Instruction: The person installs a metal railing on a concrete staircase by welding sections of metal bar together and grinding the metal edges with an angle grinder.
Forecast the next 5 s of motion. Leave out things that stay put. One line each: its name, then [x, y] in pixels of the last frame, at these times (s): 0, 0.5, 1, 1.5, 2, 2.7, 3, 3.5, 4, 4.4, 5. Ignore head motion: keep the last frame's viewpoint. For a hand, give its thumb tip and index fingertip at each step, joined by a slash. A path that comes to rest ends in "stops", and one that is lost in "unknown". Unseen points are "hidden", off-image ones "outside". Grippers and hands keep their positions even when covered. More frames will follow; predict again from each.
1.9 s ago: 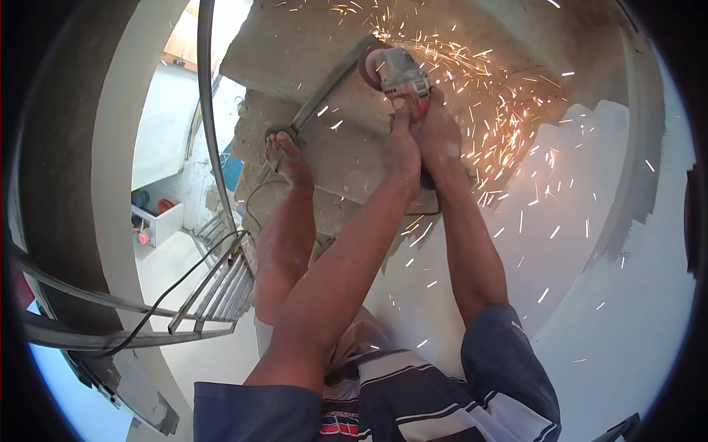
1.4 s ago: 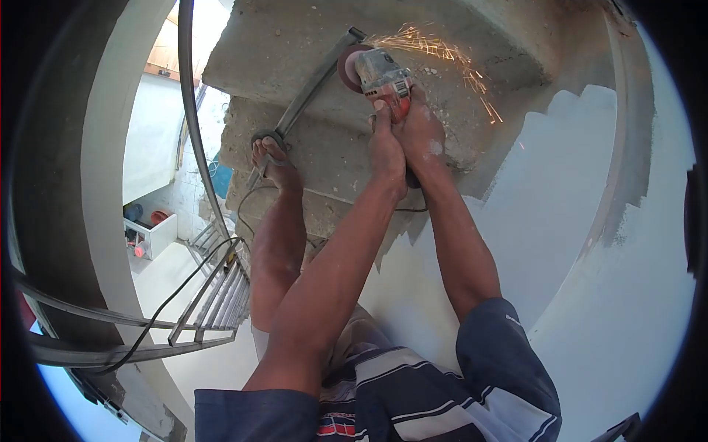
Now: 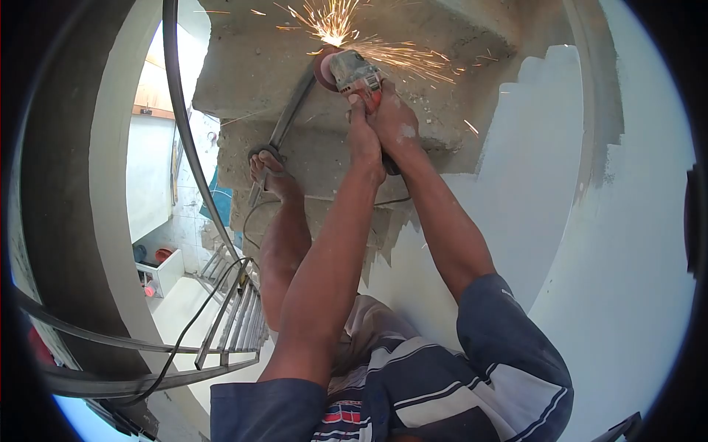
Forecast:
red and black angle grinder: [368, 97] [365, 96] [365, 96] [366, 94] [365, 93] [372, 99] [379, 104] [378, 98] [366, 91] [363, 89] [422, 120]
left hand: [352, 96]/[378, 94] [348, 96]/[375, 91] [346, 94]/[375, 92] [346, 96]/[375, 89] [345, 94]/[373, 89] [350, 99]/[375, 95] [359, 106]/[382, 102] [359, 100]/[381, 98] [347, 91]/[374, 86] [344, 88]/[373, 85] [357, 140]/[327, 148]
right hand: [356, 103]/[383, 93] [351, 101]/[380, 90] [351, 103]/[380, 90] [354, 100]/[380, 87] [351, 99]/[378, 86] [357, 105]/[383, 93] [362, 113]/[390, 93] [363, 107]/[389, 90] [353, 95]/[379, 88] [350, 96]/[379, 79] [401, 127]/[428, 111]

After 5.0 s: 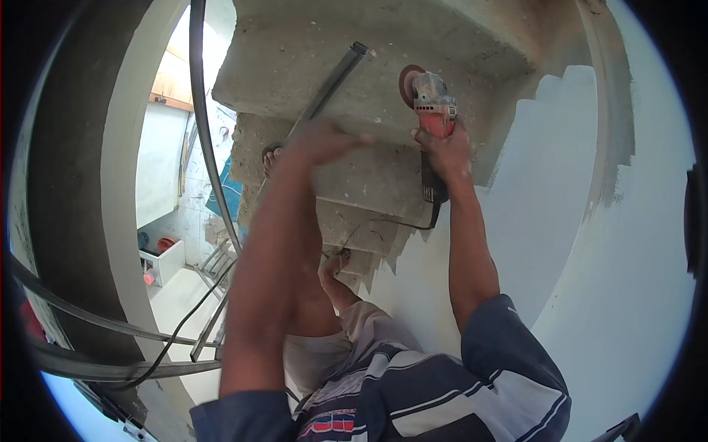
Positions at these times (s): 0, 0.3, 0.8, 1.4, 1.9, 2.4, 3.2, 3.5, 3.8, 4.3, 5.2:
red and black angle grinder: [436, 127] [430, 138] [407, 135] [393, 113] [395, 103] [395, 98] [392, 96] [392, 95] [390, 92] [410, 137] [401, 103]
left hand: [371, 143]/[339, 148] [312, 138]/[292, 135] [307, 133]/[292, 136] [295, 136]/[290, 134] [293, 134]/[290, 135] [294, 134]/[290, 134] [297, 131]/[291, 134] [298, 132]/[291, 135] [298, 135]/[291, 136] [298, 131]/[289, 134] [302, 134]/[295, 127]
right hand: [415, 133]/[442, 118] [410, 148]/[436, 132] [387, 143]/[410, 124] [382, 120]/[384, 108] [384, 112]/[386, 99] [383, 106]/[387, 92] [379, 102]/[383, 88] [381, 103]/[383, 88] [377, 99]/[380, 84] [402, 142]/[399, 126] [388, 117]/[390, 100]

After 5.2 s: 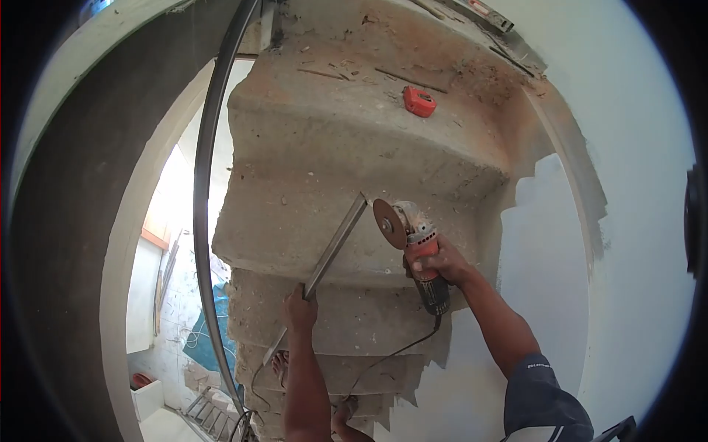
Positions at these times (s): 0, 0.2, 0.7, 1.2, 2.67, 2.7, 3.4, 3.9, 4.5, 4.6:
red and black angle grinder: [421, 252] [418, 246] [415, 243] [412, 240] [412, 243] [412, 242] [455, 252] [462, 261] [441, 221] [440, 219]
left hand: [311, 292]/[301, 286] [312, 293]/[302, 285] [311, 293]/[303, 286] [311, 293]/[303, 287] [311, 291]/[305, 289] [311, 291]/[304, 289] [317, 290]/[306, 288] [333, 280]/[312, 282] [327, 282]/[310, 286] [327, 282]/[310, 286]
right hand: [414, 268]/[409, 250] [410, 261]/[405, 246] [405, 256]/[402, 238] [404, 257]/[400, 233] [404, 256]/[402, 239] [403, 256]/[402, 238] [449, 266]/[442, 240] [461, 267]/[450, 252] [441, 236]/[427, 219] [440, 235]/[426, 219]

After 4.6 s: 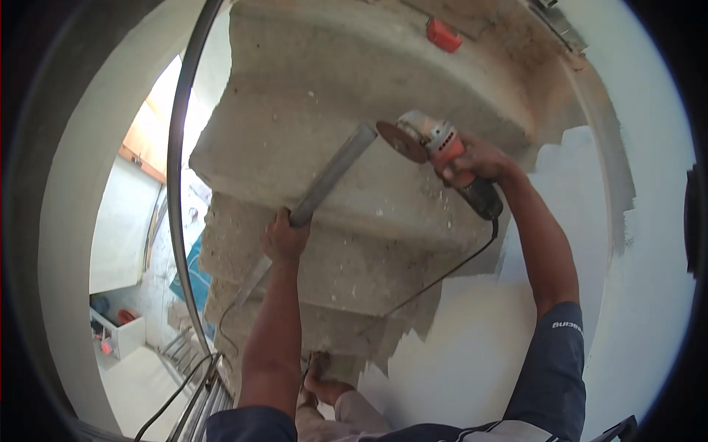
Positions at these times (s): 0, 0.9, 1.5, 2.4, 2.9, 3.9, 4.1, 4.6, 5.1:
red and black angle grinder: [450, 156] [444, 147] [442, 147] [442, 149] [451, 141] [434, 141] [433, 140] [452, 156] [509, 311]
short metal bar: [302, 210] [303, 208] [303, 210] [301, 211] [300, 209] [300, 211] [299, 211] [300, 211] [282, 250]
left hand: [309, 214]/[289, 217] [311, 213]/[288, 215] [309, 212]/[295, 206] [309, 211]/[291, 205] [307, 211]/[290, 198] [307, 214]/[291, 205] [307, 213]/[290, 206] [310, 213]/[290, 207] [302, 256]/[282, 244]
right hand: [447, 174]/[433, 154] [438, 165]/[426, 150] [435, 165]/[427, 149] [432, 166]/[424, 151] [447, 154]/[428, 130] [426, 157]/[418, 134] [426, 154]/[417, 136] [447, 171]/[435, 152] [523, 315]/[501, 288]

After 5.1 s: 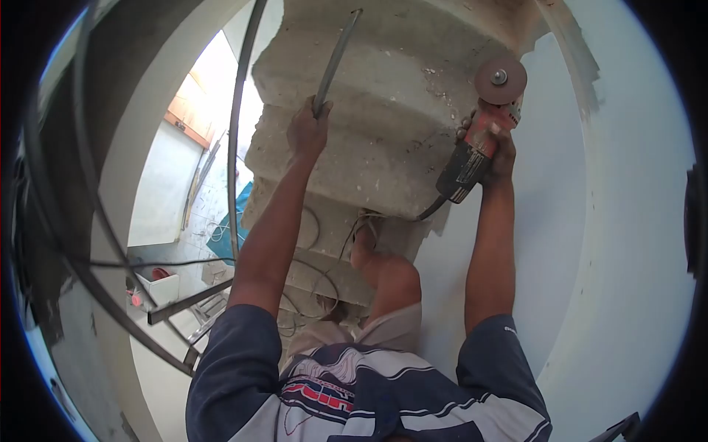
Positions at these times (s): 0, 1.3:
red and black angle grinder: [483, 130] [523, 60]
short metal bar: [319, 104] [284, 164]
left hand: [332, 104]/[319, 105] [299, 158]/[295, 175]
right hand: [493, 126]/[473, 115] [542, 44]/[511, 29]

